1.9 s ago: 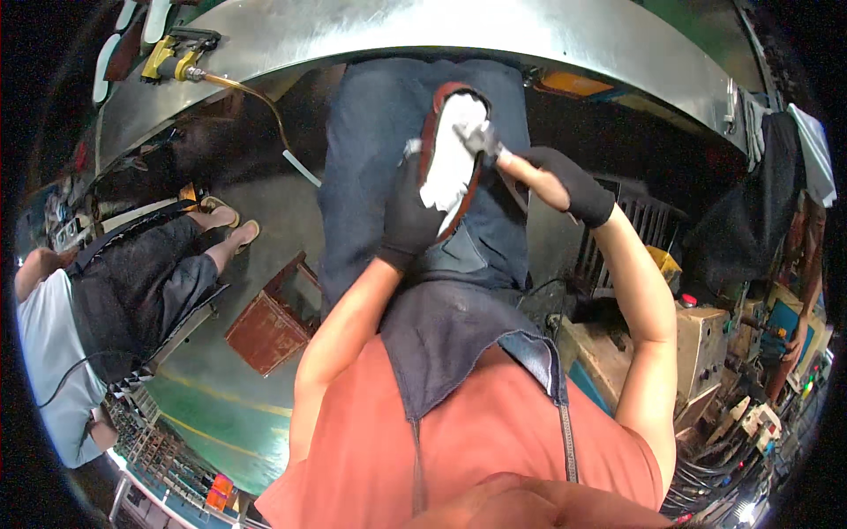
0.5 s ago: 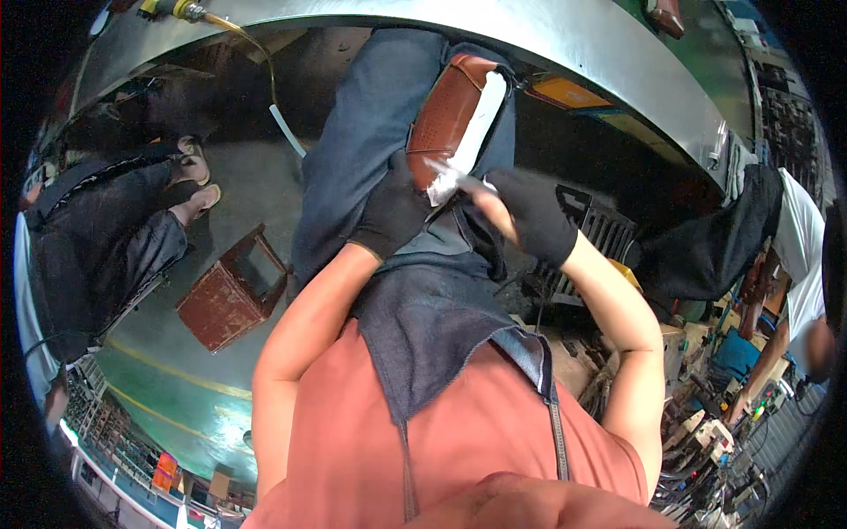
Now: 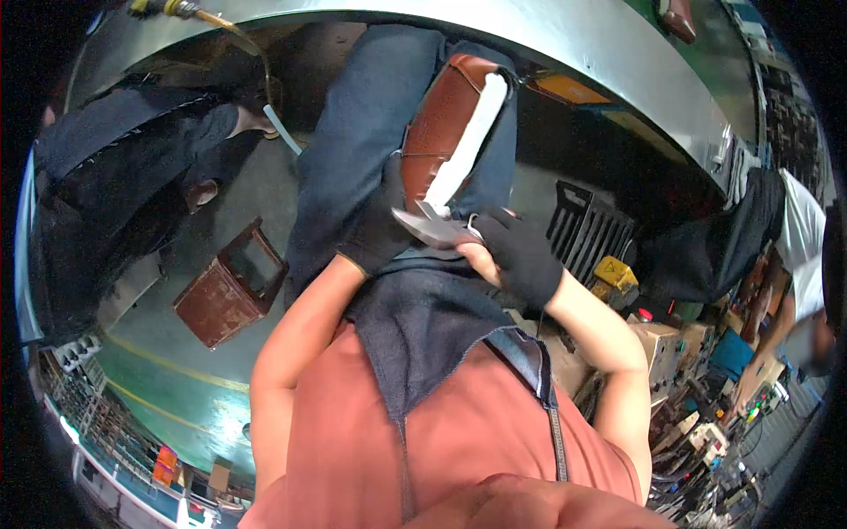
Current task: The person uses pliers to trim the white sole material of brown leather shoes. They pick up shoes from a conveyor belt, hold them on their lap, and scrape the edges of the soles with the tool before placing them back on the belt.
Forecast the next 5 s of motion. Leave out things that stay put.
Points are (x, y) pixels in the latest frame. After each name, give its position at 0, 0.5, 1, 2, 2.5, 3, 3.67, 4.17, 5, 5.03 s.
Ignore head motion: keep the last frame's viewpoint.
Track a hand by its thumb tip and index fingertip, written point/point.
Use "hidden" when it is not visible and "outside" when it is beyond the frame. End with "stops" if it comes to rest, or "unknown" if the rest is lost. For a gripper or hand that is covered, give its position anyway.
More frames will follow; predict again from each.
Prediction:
metal lasting pliers: (441, 230) (528, 207) (470, 180) (478, 184) (459, 186) (475, 165) (476, 131) (492, 155) (441, 152) (436, 156)
brown leather shoe with white sole: (450, 135) (417, 161) (440, 142) (433, 125) (424, 126) (408, 140) outside stops
brown leather shoe with white sole: hidden hidden hidden hidden hidden hidden outside outside (437, 150) (435, 153)
left hand: (442, 217)/(429, 170) (391, 221)/(379, 166) (420, 153)/(417, 132) (431, 156)/(410, 118) (441, 149)/(425, 122) (439, 164)/(425, 119) outside outside (438, 52)/(468, 77) (438, 64)/(467, 83)
right hand: (459, 251)/(467, 234) (538, 222)/(518, 233) (496, 200)/(510, 208) (498, 203)/(512, 204) (489, 215)/(494, 213) (493, 193)/(494, 206) (475, 142)/(473, 130) (499, 163)/(473, 184) (455, 173)/(420, 200) (448, 180)/(418, 203)

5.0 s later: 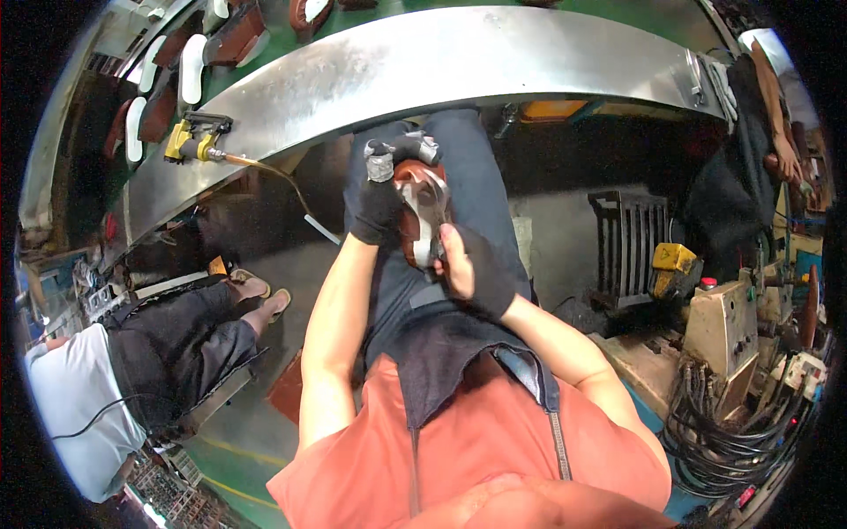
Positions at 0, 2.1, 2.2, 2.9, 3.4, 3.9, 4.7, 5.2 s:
metal lasting pliers: (429, 214) (471, 179) (470, 180) (457, 181) (434, 198) (466, 191) (452, 254) (459, 222)
brown leather shoe with white sole: (420, 212) (437, 216) (437, 216) (443, 212) (440, 210) (437, 212) (456, 211) (432, 187)
left hand: (388, 151)/(424, 152) (431, 177)/(420, 167) (429, 178)/(419, 169) (416, 195)/(420, 178) (444, 226)/(428, 201) (456, 272)/(420, 234) (457, 272)/(428, 234) (437, 218)/(404, 193)
right hand: (444, 228)/(431, 254) (479, 174)/(467, 205) (479, 175)/(467, 205) (477, 195)/(499, 198) (461, 213)/(483, 207) (482, 208)/(494, 228) (467, 264)/(494, 256) (473, 229)/(489, 225)

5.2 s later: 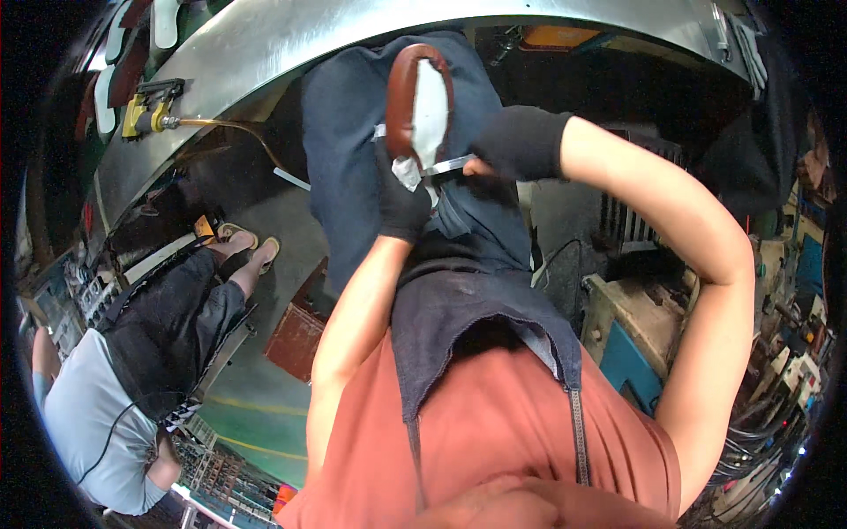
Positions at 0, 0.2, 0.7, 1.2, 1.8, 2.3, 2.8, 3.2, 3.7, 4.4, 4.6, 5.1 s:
metal lasting pliers: (450, 165) (403, 253) (382, 218) (468, 168) (465, 123) (458, 122) (481, 104) (445, 137) (397, 175) (449, 146) (443, 94) (450, 119)
brown leather shoe with white sole: (418, 122) (405, 126) (410, 120) (311, 72) outside stops
brown leather shoe with white sole: hidden hidden hidden outside hidden outside (384, 135) (384, 172) (379, 155) (391, 133) (414, 131) (424, 128)
left hand: (425, 158)/(385, 131) (400, 155)/(366, 140) (421, 155)/(414, 142) (303, 63)/(307, 57) outside outside (394, 149)/(359, 100) (380, 109)/(384, 93) (379, 133)/(382, 117) (372, 126)/(391, 111) (411, 136)/(391, 115) (435, 144)/(407, 106)
right hand: (467, 174)/(487, 168) (439, 227)/(458, 210) (426, 194)/(450, 172) (477, 177)/(469, 191) (466, 108)/(456, 131) (464, 124)/(462, 158) (490, 108)/(472, 146) (456, 174)/(451, 206) (407, 213)/(406, 218) (459, 176)/(455, 201) (459, 96)/(452, 147) (472, 134)/(501, 136)

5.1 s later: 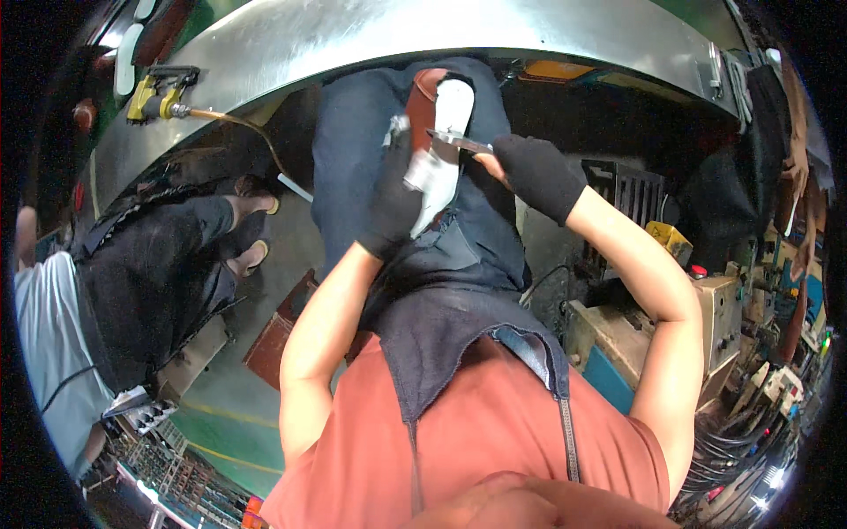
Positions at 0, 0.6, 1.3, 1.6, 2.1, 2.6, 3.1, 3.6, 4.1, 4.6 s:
metal lasting pliers: (461, 142) (480, 180) (465, 202) (510, 199) (444, 184) (454, 194) (455, 142) (494, 183) (477, 131) (476, 147)
brown leather shoe with white sole: (438, 148) (443, 151) (442, 155) (368, 187) (441, 148) (422, 144) (427, 150) (381, 135) outside outside
left hand: (446, 164)/(420, 125) (433, 214)/(407, 171) (444, 218)/(419, 182) (368, 163)/(325, 122) (414, 181)/(419, 155) (402, 131)/(423, 125) (449, 182)/(431, 140) (389, 127)/(376, 104) outside outside
right hand: (480, 158)/(505, 161) (497, 199)/(508, 204) (487, 221)/(502, 219) (526, 222)/(528, 242) (466, 208)/(489, 201) (478, 204)/(496, 196) (475, 167)/(492, 168) (502, 196)/(491, 201) (487, 133)/(472, 145) (480, 154)/(468, 166)

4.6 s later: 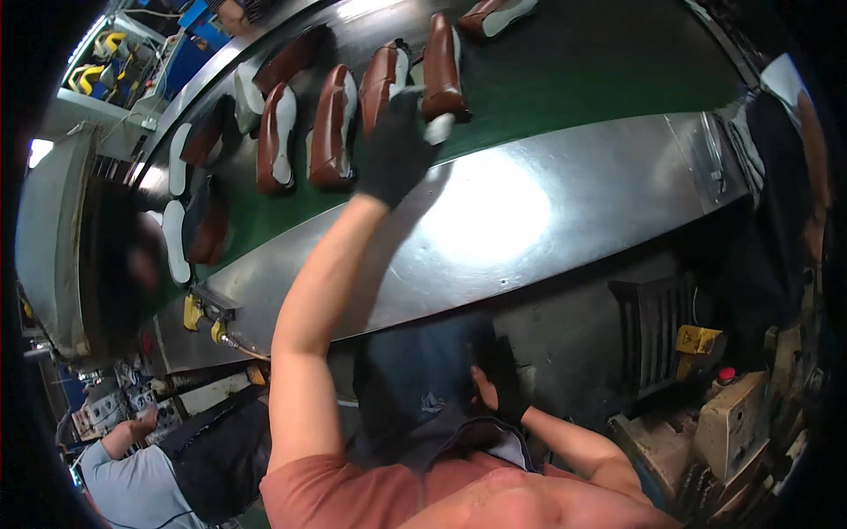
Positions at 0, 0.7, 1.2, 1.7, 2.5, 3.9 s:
metal lasting pliers: (474, 357) (485, 370) (495, 381) (417, 448) (452, 501) (443, 408)
brown leather shoe with white sole: (499, 16) (503, 14) (363, 465) outside (386, 495) (398, 455)
left hand: (448, 121)/(425, 97) (504, 43)/(493, 33) (336, 405)/(320, 386) (389, 447)/(400, 427) (409, 484)/(413, 464) (423, 404)/(405, 376)
right hand: (476, 368)/(470, 373) (477, 366)/(476, 367) (501, 395)/(484, 404) (430, 459)/(414, 471) (452, 513)/(458, 486) (456, 421)/(480, 413)

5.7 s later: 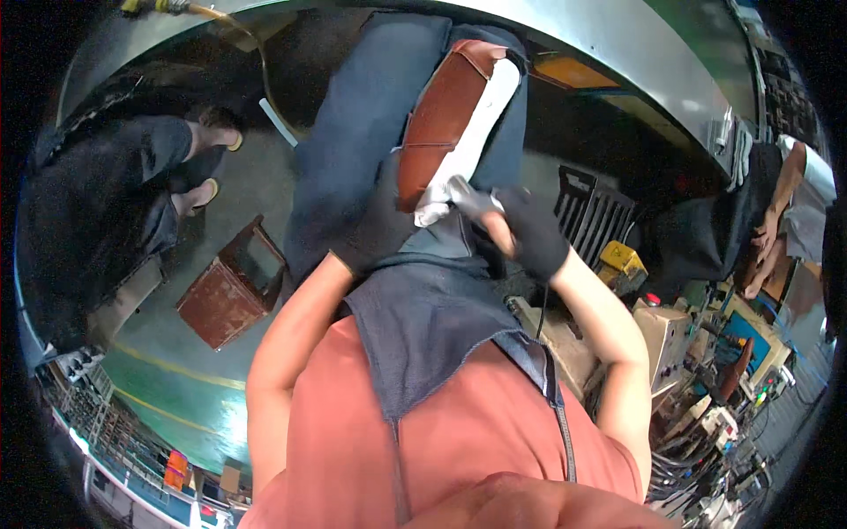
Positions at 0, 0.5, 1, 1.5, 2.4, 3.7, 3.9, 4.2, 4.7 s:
metal lasting pliers: (471, 201) (541, 174) (449, 164) (445, 175) (469, 110) (497, 157) (492, 154) (493, 167) (475, 113)
brown leather shoe with white sole: (454, 128) (440, 119) (442, 117) (437, 107) (446, 121) (442, 114) (436, 116) (422, 103) hidden
left hand: (442, 214)/(424, 163) (437, 137)/(406, 75) (414, 133)/(433, 117) (414, 98)/(433, 100) (446, 137)/(444, 108) (436, 134)/(420, 97) (443, 146)/(438, 114) (429, 112)/(411, 69) unknown
right hand: (482, 211)/(494, 213) (550, 200)/(528, 223) (472, 179)/(494, 178) (469, 206)/(484, 194) (502, 147)/(514, 144) (511, 171)/(476, 191) (506, 168)/(476, 189) (504, 179)/(475, 195) (487, 118)/(464, 122)

